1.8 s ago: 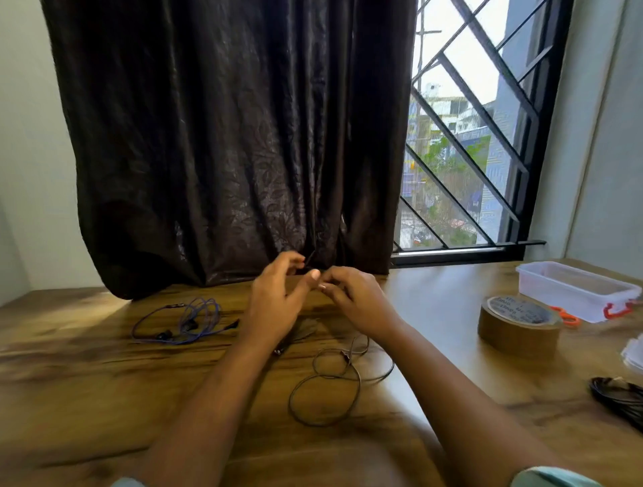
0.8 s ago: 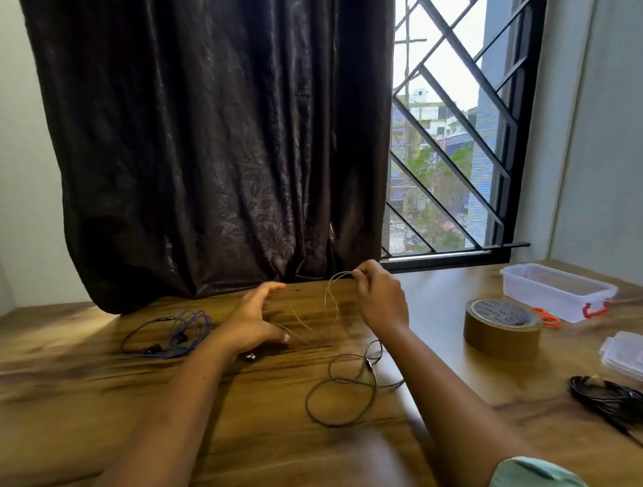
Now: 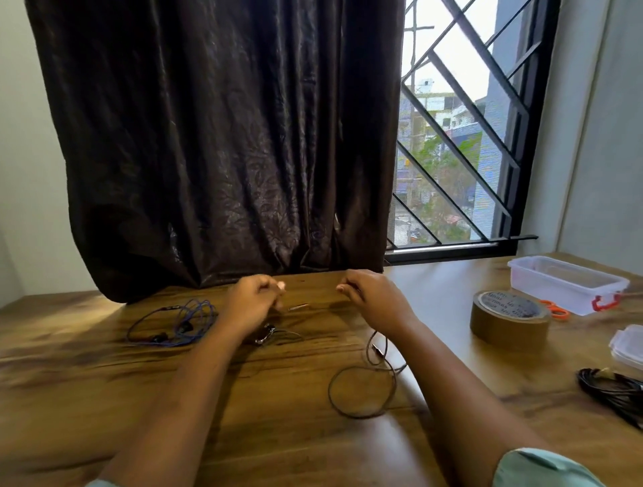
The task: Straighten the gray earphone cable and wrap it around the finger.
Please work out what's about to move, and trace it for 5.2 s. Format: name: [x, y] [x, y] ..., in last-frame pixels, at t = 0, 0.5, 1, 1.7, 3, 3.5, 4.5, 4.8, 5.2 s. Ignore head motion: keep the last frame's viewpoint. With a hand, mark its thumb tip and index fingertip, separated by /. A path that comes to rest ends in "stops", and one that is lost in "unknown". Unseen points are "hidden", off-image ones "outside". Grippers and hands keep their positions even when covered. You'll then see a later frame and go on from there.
gray wired earphones: [352, 359] [338, 358] [302, 335] [327, 330] [349, 324] [350, 330] [367, 335] [368, 334] [372, 347]
left hand: [281, 280]/[287, 291] [322, 293]/[329, 284] [277, 277]/[280, 283] [340, 293]/[342, 263] [277, 260]/[281, 273] [292, 265]/[294, 277] [305, 275]/[305, 288] [298, 267]/[308, 276] [276, 274]/[283, 262]
right hand: [337, 285]/[340, 292] [310, 276]/[304, 279] [362, 246]/[358, 245] [335, 260]/[329, 270] [400, 276]/[389, 264] [353, 258]/[340, 266] [326, 278]/[322, 292] [348, 271]/[346, 278] [286, 313]/[288, 315]

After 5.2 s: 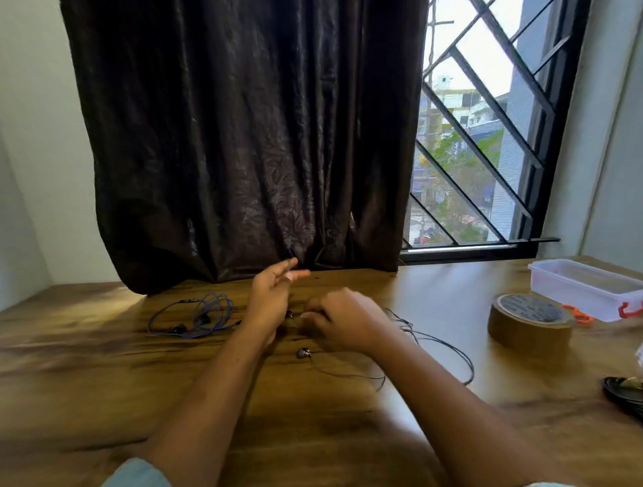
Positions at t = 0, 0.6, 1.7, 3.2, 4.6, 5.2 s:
gray wired earphones: [387, 346] [364, 328] [316, 296] [325, 298] [315, 308] [324, 294]
left hand: [292, 270]/[300, 259] [340, 278]/[359, 264] [307, 251]/[314, 228] [325, 285]/[355, 286] [318, 299]/[328, 291] [318, 278]/[351, 269]
right hand: [302, 309]/[304, 312] [364, 276]/[360, 279] [316, 312]/[315, 321] [351, 268]/[349, 275] [336, 289]/[332, 295] [339, 279]/[335, 275]

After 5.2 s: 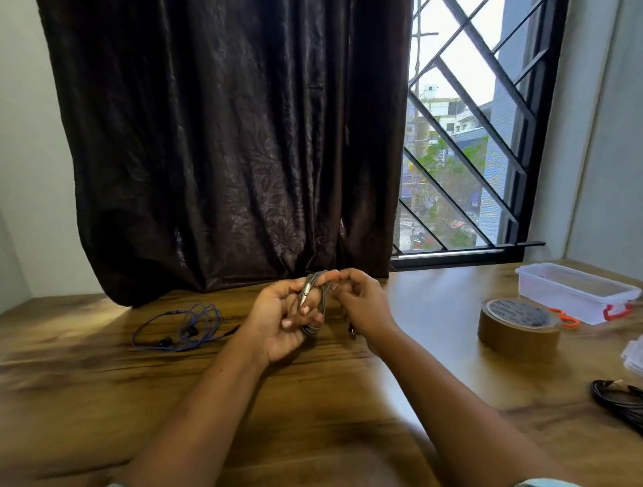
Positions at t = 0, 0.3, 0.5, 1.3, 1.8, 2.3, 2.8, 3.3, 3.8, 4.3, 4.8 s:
gray wired earphones: [314, 303] [305, 299] [305, 301] [330, 299] [312, 319] [310, 316] [313, 316] [307, 315] [309, 319] [312, 329] [316, 340]
left hand: [308, 287]/[341, 277] [296, 280]/[315, 263] [297, 284]/[319, 266] [309, 277]/[318, 296] [302, 284]/[312, 295] [296, 280]/[302, 291] [304, 277]/[310, 288] [306, 280]/[308, 288] [306, 285]/[312, 292] [308, 295]/[315, 303] [312, 302]/[318, 311]
right hand: [330, 288]/[325, 284] [317, 289]/[305, 301] [309, 291]/[300, 303] [340, 291]/[326, 295] [321, 295]/[311, 292] [331, 302]/[320, 302] [315, 310]/[305, 322] [306, 310]/[300, 299] [309, 308]/[311, 290] [324, 314]/[321, 299] [316, 332]/[315, 307]

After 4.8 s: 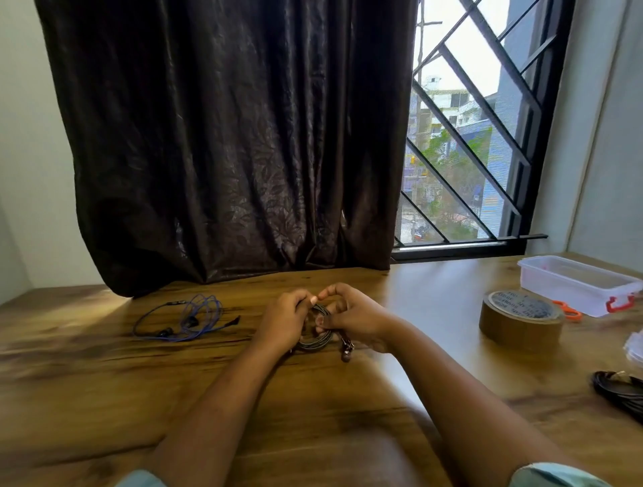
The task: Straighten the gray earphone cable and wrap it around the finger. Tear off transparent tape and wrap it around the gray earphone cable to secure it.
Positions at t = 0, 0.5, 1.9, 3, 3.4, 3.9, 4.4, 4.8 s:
brown tape roll: [520, 320] [520, 320] [508, 316] [382, 315] [384, 310] [399, 313] [403, 315] [405, 316]
left hand: [313, 293]/[319, 302] [312, 312]/[311, 314] [400, 331]/[408, 321] [368, 297]/[366, 273] [388, 325]/[364, 269] [393, 318]/[390, 280] [394, 313]/[391, 310] [394, 312]/[387, 300]
right hand: [316, 323]/[315, 298] [331, 322]/[331, 320] [492, 327]/[490, 301] [390, 312]/[382, 296] [389, 334]/[388, 306] [402, 306]/[397, 299] [410, 296]/[398, 304] [411, 294]/[400, 303]

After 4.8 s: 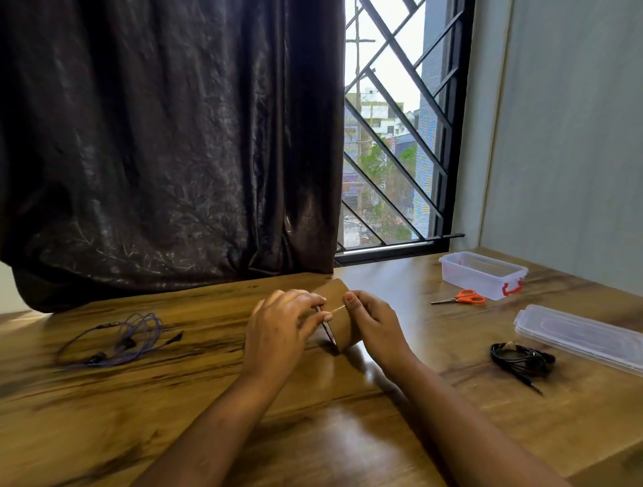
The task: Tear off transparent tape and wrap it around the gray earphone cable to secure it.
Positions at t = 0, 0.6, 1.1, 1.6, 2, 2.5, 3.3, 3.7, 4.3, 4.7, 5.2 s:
brown tape roll: [338, 314] [337, 315] [335, 314] [336, 314] [335, 316] [333, 315] [333, 317] [334, 315] [334, 314] [328, 312] [324, 311]
left hand: [331, 312]/[325, 301] [322, 310]/[323, 307] [317, 307]/[322, 304] [321, 310]/[321, 307] [316, 310]/[316, 311] [322, 309]/[320, 309] [316, 308]/[318, 308] [326, 310]/[323, 305] [321, 307]/[320, 294] [318, 308]/[318, 298] [308, 309]/[311, 298]
right hand: [346, 294]/[337, 303] [348, 295]/[338, 306] [344, 296]/[335, 304] [342, 298]/[335, 305] [338, 299]/[332, 305] [338, 300]/[331, 306] [338, 298]/[333, 310] [341, 298]/[334, 309] [340, 298]/[332, 307] [329, 307]/[325, 299] [316, 324]/[321, 297]

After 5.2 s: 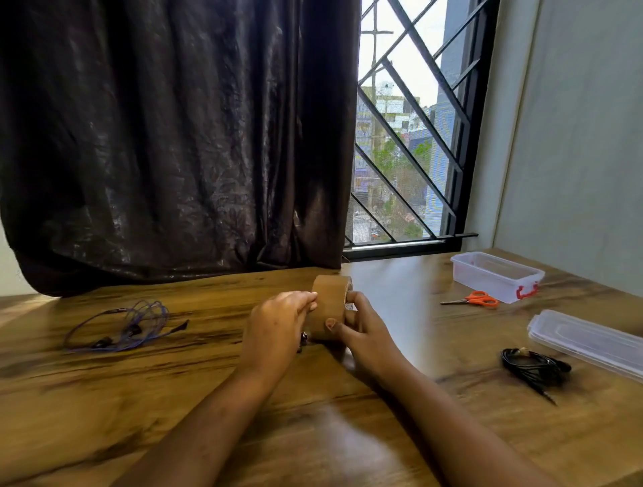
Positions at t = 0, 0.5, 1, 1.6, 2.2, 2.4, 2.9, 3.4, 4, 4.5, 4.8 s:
left hand: [313, 304]/[317, 293] [295, 339]/[311, 305] [299, 327]/[313, 304] [296, 329]/[308, 302] [303, 303]/[318, 280] [297, 314]/[312, 294] [300, 307]/[316, 286] [299, 309]/[311, 295] [311, 299]/[317, 292] [317, 301]/[324, 293] [307, 306]/[316, 301]
right hand: [321, 319]/[327, 293] [331, 322]/[331, 297] [327, 321]/[329, 294] [328, 321]/[329, 295] [328, 320]/[330, 296] [326, 320]/[328, 295] [327, 318]/[330, 294] [326, 321]/[327, 297] [334, 313]/[334, 294] stops

